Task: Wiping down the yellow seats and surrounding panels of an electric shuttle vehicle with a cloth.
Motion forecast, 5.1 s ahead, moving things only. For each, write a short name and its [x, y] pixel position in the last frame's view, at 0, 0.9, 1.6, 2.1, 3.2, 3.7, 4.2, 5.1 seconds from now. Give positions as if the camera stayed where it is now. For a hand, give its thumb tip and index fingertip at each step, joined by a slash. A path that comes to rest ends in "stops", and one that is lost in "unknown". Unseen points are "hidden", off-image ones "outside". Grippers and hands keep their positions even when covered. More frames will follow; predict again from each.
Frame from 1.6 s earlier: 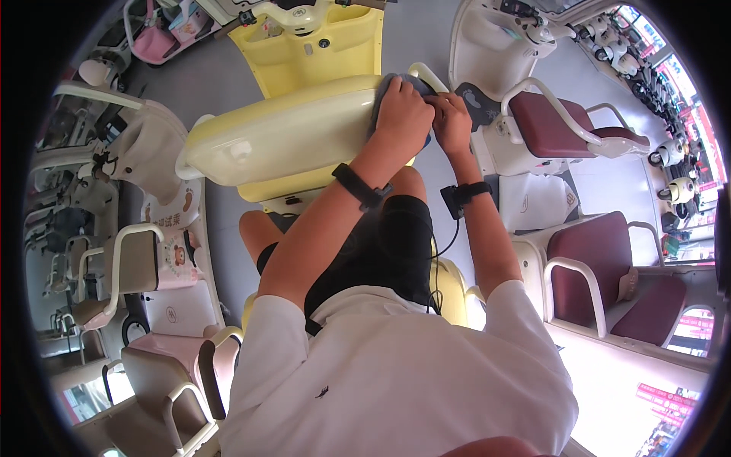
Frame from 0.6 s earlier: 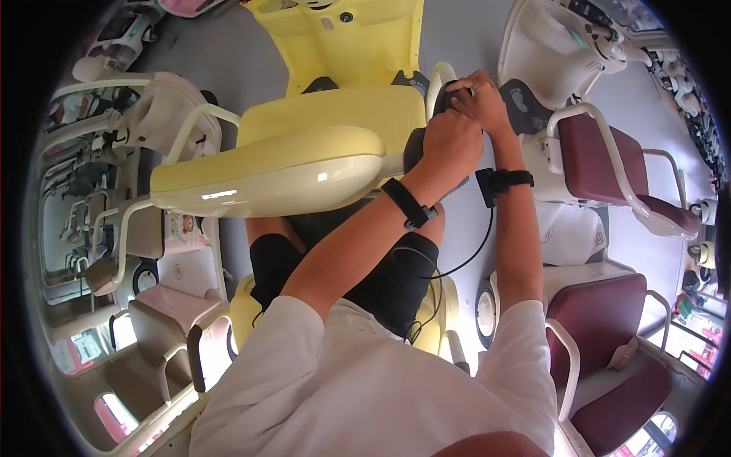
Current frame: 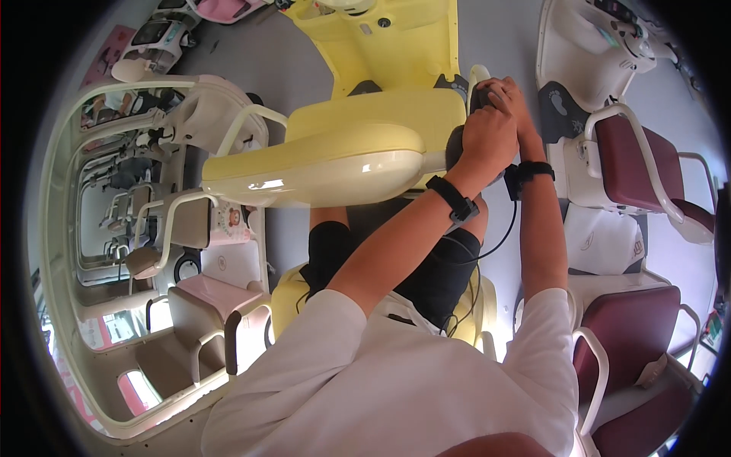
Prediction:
blue and grey cleaning cloth: [471, 123] [506, 147] [506, 113] [499, 129] [501, 132] [479, 154] [302, 157] [243, 187]
left hand: [508, 129]/[492, 100] [498, 158]/[489, 135] [523, 122]/[514, 118] [509, 148]/[489, 129] [507, 159]/[513, 129] [493, 190]/[499, 164] [320, 210]/[275, 188] [288, 217]/[281, 212]
right hand: [486, 94]/[482, 90] [514, 120]/[505, 116] [542, 130]/[531, 119] [485, 194]/[475, 179] [495, 191]/[475, 177] [497, 168]/[490, 153] [324, 174]/[312, 142] [241, 192]/[221, 161]

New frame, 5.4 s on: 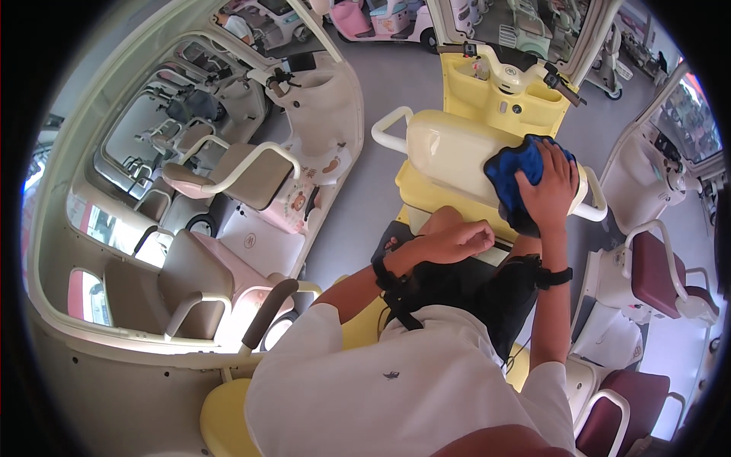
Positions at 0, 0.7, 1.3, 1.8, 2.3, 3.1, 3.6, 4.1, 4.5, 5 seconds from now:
blue and grey cleaning cloth: [521, 176] [553, 209] [409, 165] [417, 202] [467, 177] [522, 190] [520, 214] [512, 219] [539, 224] [528, 177]
left hand: [487, 244]/[490, 241] [550, 240]/[553, 238] [405, 145]/[387, 133] [443, 201]/[436, 193] [465, 195]/[468, 174] [506, 204]/[512, 200] [494, 208]/[498, 208] [480, 198]/[483, 212] [503, 206]/[510, 217] [482, 163]/[478, 147]
right hand: [522, 170]/[539, 142] [555, 200]/[573, 191] [445, 185]/[443, 160] [437, 204]/[443, 176] [492, 198]/[497, 164] [548, 201]/[561, 179] [548, 215]/[548, 210] [540, 229]/[547, 221] [565, 218]/[576, 212] [577, 181]/[584, 175]

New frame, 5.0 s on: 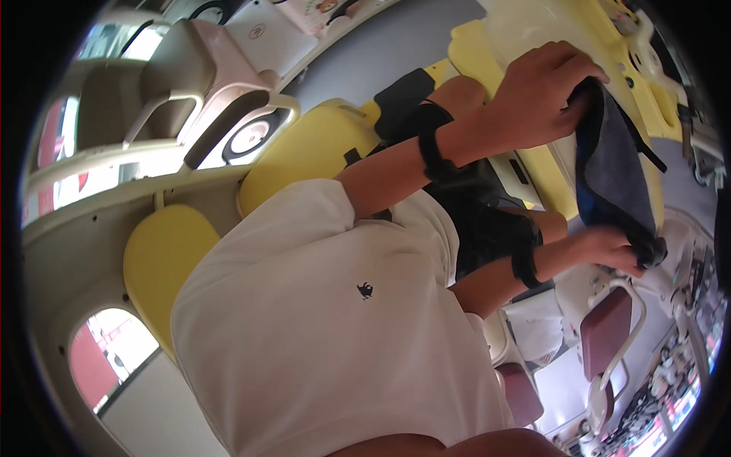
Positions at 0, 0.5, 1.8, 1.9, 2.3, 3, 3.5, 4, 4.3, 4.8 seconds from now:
blue and grey cleaning cloth: [612, 171] [604, 109] [207, 135] [185, 156] [206, 147] [226, 137] [228, 123] [223, 126] [239, 116] [239, 106]
left hand: [581, 104]/[594, 87] [591, 46]/[599, 29] [185, 152]/[178, 150] [171, 170]/[162, 171] [201, 141]/[191, 135] [223, 105]/[222, 111] [244, 136]/[221, 106] [252, 110]/[240, 100] [253, 116]/[249, 104] [247, 104]/[243, 90]
right hand: [644, 233]/[650, 229] [621, 96]/[635, 92] [220, 107]/[198, 103] [195, 143]/[189, 135] [205, 132]/[224, 120] [229, 103]/[238, 100] [263, 118]/[246, 93] [254, 122]/[246, 100] [264, 118]/[256, 91] [274, 112]/[272, 89]

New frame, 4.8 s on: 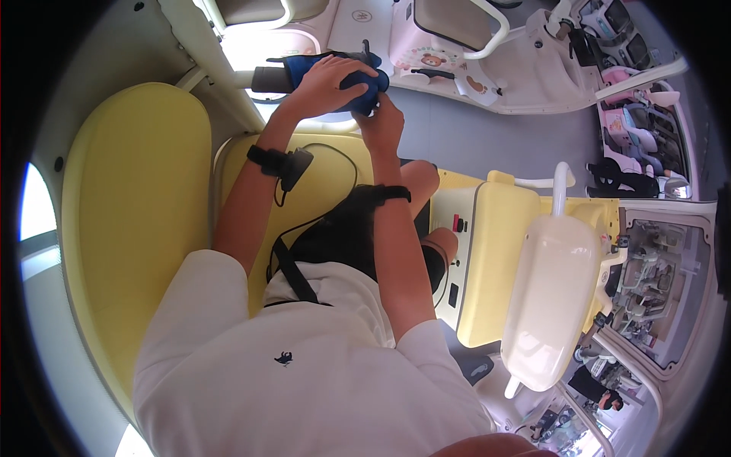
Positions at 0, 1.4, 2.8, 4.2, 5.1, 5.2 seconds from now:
blue and grey cleaning cloth: [340, 80] [366, 135] [344, 140] [360, 134] [351, 145] [340, 141]
left hand: [358, 92]/[368, 78] [370, 139]/[335, 111] [341, 144]/[339, 135] [345, 132]/[350, 121] [343, 113]/[348, 115] [337, 112]/[339, 113]
right hand: [350, 115]/[371, 97] [331, 149]/[341, 127] [333, 142]/[354, 121] [360, 132]/[361, 114] [348, 127]/[356, 122] [343, 128]/[352, 127]

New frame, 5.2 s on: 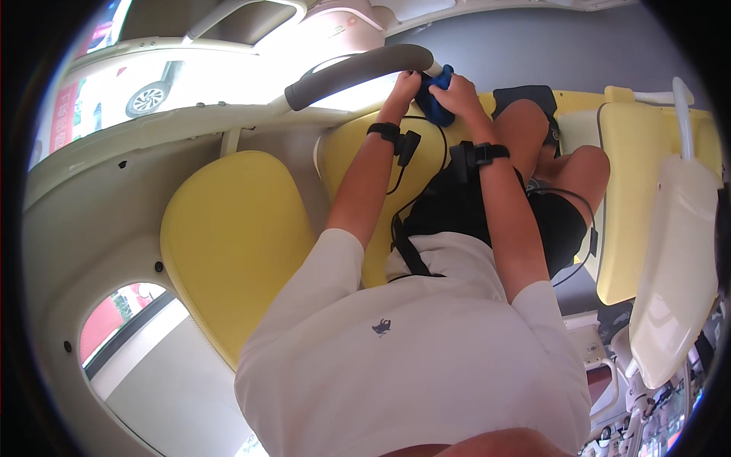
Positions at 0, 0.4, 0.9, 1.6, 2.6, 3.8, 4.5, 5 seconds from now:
blue and grey cleaning cloth: [434, 97] [418, 94] [404, 104] [381, 99] [682, 259] hidden [684, 140] [676, 119]
left hand: [418, 69]/[422, 68] [392, 99]/[389, 92] [392, 94]/[389, 93] [366, 112]/[364, 109] [655, 242]/[671, 226] unknown
right hand: [428, 86]/[440, 80] [400, 101]/[400, 90] [402, 102]/[407, 101] [379, 121]/[387, 102] [676, 302]/[697, 288] unknown

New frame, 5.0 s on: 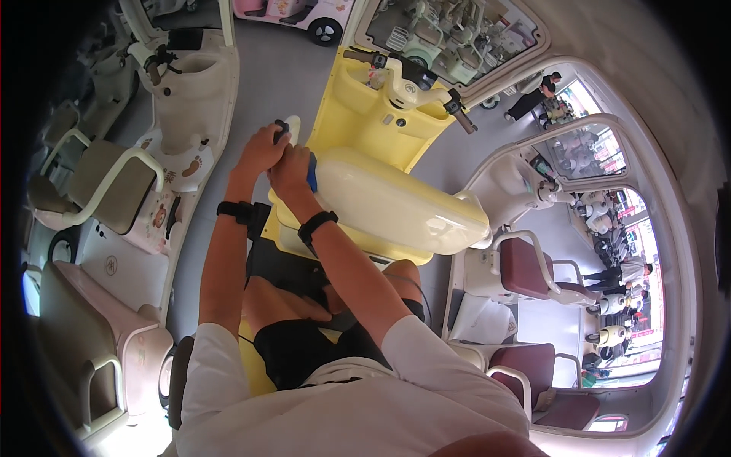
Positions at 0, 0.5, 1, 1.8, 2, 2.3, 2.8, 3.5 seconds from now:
blue and grey cleaning cloth: [297, 158] [315, 170] [472, 211] [477, 209] [479, 216] [489, 225] [484, 223] [487, 235]
left hand: [287, 131]/[278, 129] [319, 172]/[313, 157] [472, 215]/[469, 189] [485, 246]/[488, 229] [487, 244]/[489, 228] [483, 246]/[483, 231] [483, 236]/[480, 217] [482, 249]/[481, 233]
right hand: [279, 167]/[286, 157] [332, 202]/[316, 188] [479, 221]/[482, 198] [474, 236]/[479, 223] [480, 233]/[482, 222] [486, 226]/[484, 218] [489, 224]/[483, 214] [495, 233]/[488, 226]

